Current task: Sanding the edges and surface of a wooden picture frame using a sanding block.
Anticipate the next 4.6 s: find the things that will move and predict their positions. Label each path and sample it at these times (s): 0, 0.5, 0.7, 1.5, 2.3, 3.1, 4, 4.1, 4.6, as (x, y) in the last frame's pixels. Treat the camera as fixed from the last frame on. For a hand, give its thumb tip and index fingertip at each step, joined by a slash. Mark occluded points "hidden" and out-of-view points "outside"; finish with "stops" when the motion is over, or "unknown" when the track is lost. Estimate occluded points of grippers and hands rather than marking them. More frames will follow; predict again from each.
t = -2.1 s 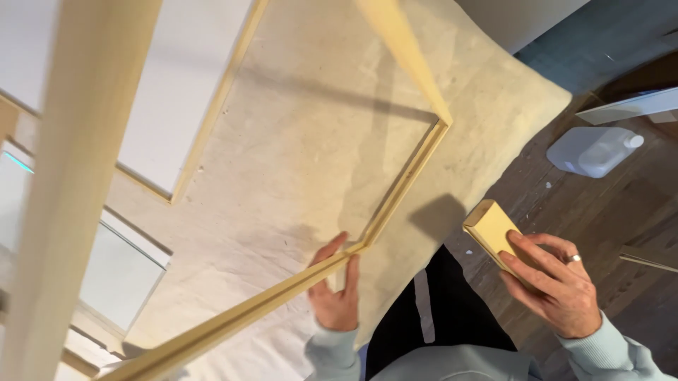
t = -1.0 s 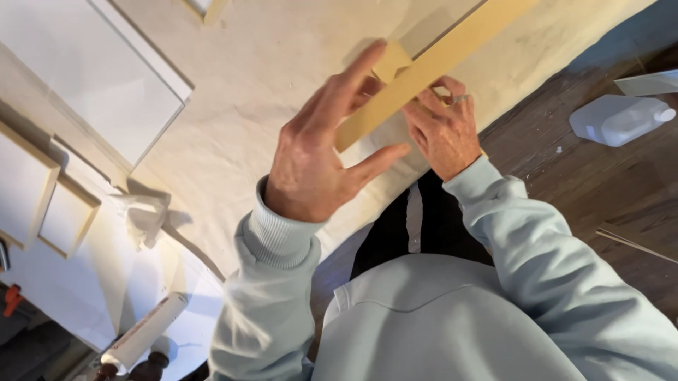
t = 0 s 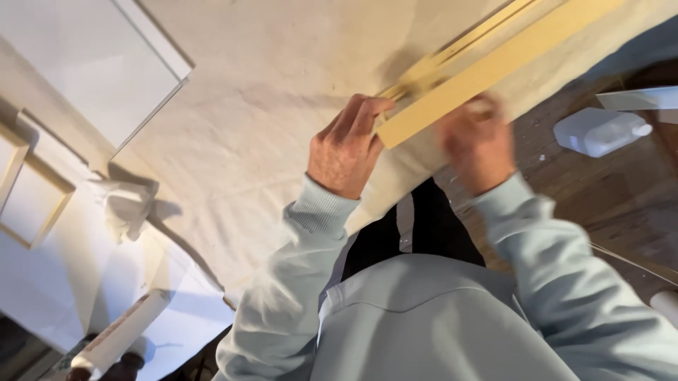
light wooden picture frame: (487, 68) (488, 76) (487, 79) (503, 58) (557, 46) (559, 40) (528, 62) (533, 65) (532, 69)
yellow sanding block: (436, 90) (412, 100) (457, 73) (428, 120) (549, 40) (491, 56) outside (618, 12) outside
left hand: (393, 120)/(392, 105) (398, 123)/(394, 116) (394, 120)/(392, 115) (379, 118)/(384, 115) (393, 119)/(389, 116) (388, 114)/(382, 113) (369, 146)/(368, 129) stops
right hand: (445, 128)/(450, 132) (410, 131)/(405, 129) (451, 104)/(443, 82) (434, 141)/(427, 132) (540, 74)/(527, 41) (486, 94)/(486, 79) (612, 19)/outside (602, 34)/(597, 16) (627, 11)/outside

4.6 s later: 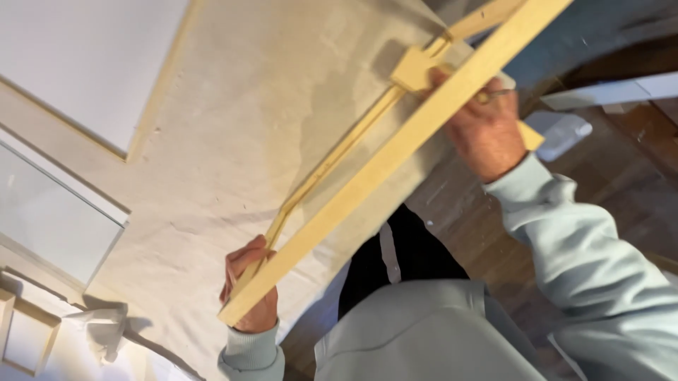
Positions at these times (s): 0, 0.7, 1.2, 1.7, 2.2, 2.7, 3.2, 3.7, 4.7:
light wooden picture frame: (388, 157) (382, 152) (384, 150) (382, 147) (349, 139) (373, 151) (354, 161) (329, 176) (282, 161)
yellow sanding block: (447, 90) (425, 88) (436, 83) (447, 70) (463, 97) (403, 104) (392, 83) (358, 155) (335, 173)
left hand: (277, 255)/(263, 250) (276, 255)/(264, 251) (278, 256)/(266, 251) (278, 253)/(264, 247) (275, 240)/(256, 234) (275, 248)/(264, 243) (274, 240)/(262, 234) (273, 228)/(269, 231) (282, 206)/(257, 193)
right hand: (437, 102)/(429, 83) (434, 121)/(408, 95) (425, 98)/(419, 75) (443, 98)/(429, 72) (464, 105)/(438, 91) (412, 125)/(388, 110) (395, 112)/(390, 91) (371, 185)/(371, 178) (344, 190)/(318, 181)

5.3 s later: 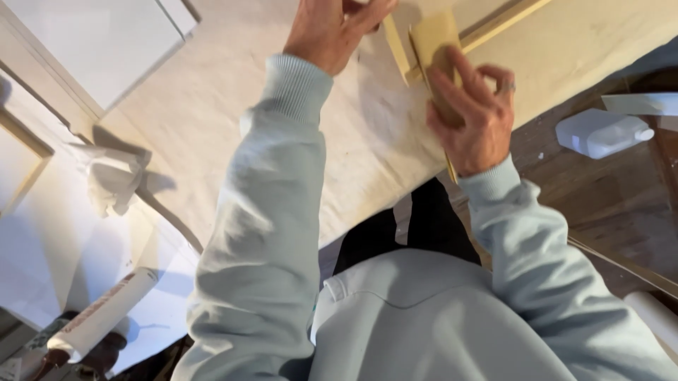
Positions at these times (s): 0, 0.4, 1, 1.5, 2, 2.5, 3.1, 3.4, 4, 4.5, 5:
light wooden picture frame: (493, 26) (521, 10) outside outside outside outside outside (555, 1) (524, 29) (530, 26) (519, 27)
yellow sanding block: (443, 66) (436, 70) (525, 15) (457, 72) (506, 63) outside outside outside (624, 18) outside outside
right hand: (434, 100)/(428, 73) (436, 107)/(432, 83) (505, 78)/(500, 30) (473, 101)/(469, 56) (511, 92)/(505, 58) (647, 23)/outside (646, 27)/outside (638, 39)/outside (613, 65)/(621, 18) (662, 20)/outside (675, 13)/outside

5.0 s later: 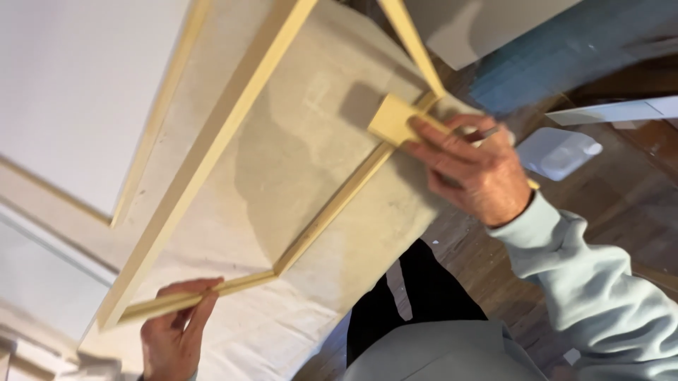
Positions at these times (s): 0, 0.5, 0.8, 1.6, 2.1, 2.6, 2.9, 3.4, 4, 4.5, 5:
light wooden picture frame: (358, 180) (355, 184) (357, 184) (352, 182) (356, 178) (344, 202) (337, 191) (299, 247) outside (359, 362) (376, 371)
yellow sanding block: (422, 133) (420, 140) (434, 134) (426, 145) (394, 152) (396, 197) (512, 229) (493, 248) (351, 194) (346, 187) (380, 198)
left hand: (215, 297)/(208, 287) (216, 301)/(211, 290) (220, 301)/(211, 292) (214, 301)/(204, 293) (224, 300)/(214, 292) (252, 296)/(241, 285) (283, 299)/(257, 284) (194, 344)/(181, 322) outside (305, 371)/(261, 373) (314, 371)/(278, 379)
right hand: (437, 161)/(415, 141) (429, 163)/(411, 148) (433, 163)/(416, 146) (427, 172)/(408, 157) (411, 184)/(387, 162) (413, 216)/(390, 202) (509, 261)/(510, 241) (488, 282)/(488, 260) (374, 227)/(367, 222) (364, 208)/(345, 199) (381, 232)/(371, 228)

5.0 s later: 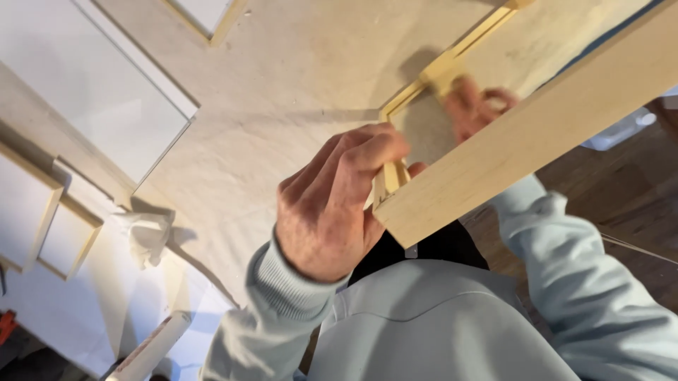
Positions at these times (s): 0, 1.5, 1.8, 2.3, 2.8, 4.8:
light wooden picture frame: (524, 132) (510, 97) (511, 94) (508, 106) (507, 108) (512, 128)
yellow sanding block: (453, 85) (418, 104) (421, 106) (430, 80) (449, 82) (500, 31)
left hand: (419, 164)/(396, 143) (394, 120)/(387, 106) (392, 119)/(385, 109) (392, 126)/(385, 108) (388, 126)/(379, 107) (390, 119)/(383, 108)
right hand: (442, 126)/(435, 118) (438, 118)/(426, 83) (437, 122)/(425, 88) (430, 122)/(416, 90) (431, 127)/(417, 98) (555, 70)/(557, 48)

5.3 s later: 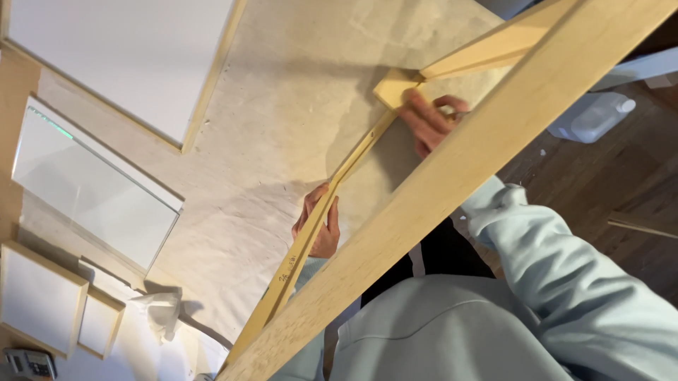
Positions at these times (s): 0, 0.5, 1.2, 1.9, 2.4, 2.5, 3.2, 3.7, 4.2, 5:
light wooden picture frame: (445, 178) (440, 166) (435, 158) (441, 165) (414, 170) (426, 169) (455, 233) (231, 211) (212, 154) (211, 157)
yellow sanding block: (411, 102) (403, 94) (408, 82) (417, 89) (390, 121) (412, 88) (382, 138) (419, 101) (425, 97) (405, 98)
left hand: (336, 197)/(328, 188) (339, 192)/(330, 183) (339, 190)/(330, 180) (337, 192)/(328, 181) (330, 193)/(322, 184) (331, 193)/(323, 183) (330, 197)/(322, 187) (320, 191)/(310, 182) (312, 181)/(301, 168) (311, 180)/(302, 167)
right hand: (424, 133)/(408, 114) (460, 100)/(462, 88) (451, 89)/(451, 68) (443, 103)/(438, 79) (418, 129)/(407, 104) (418, 132)/(407, 108) (396, 160)/(376, 140) (420, 131)/(400, 110) (429, 122)/(406, 107) (417, 126)/(397, 110)

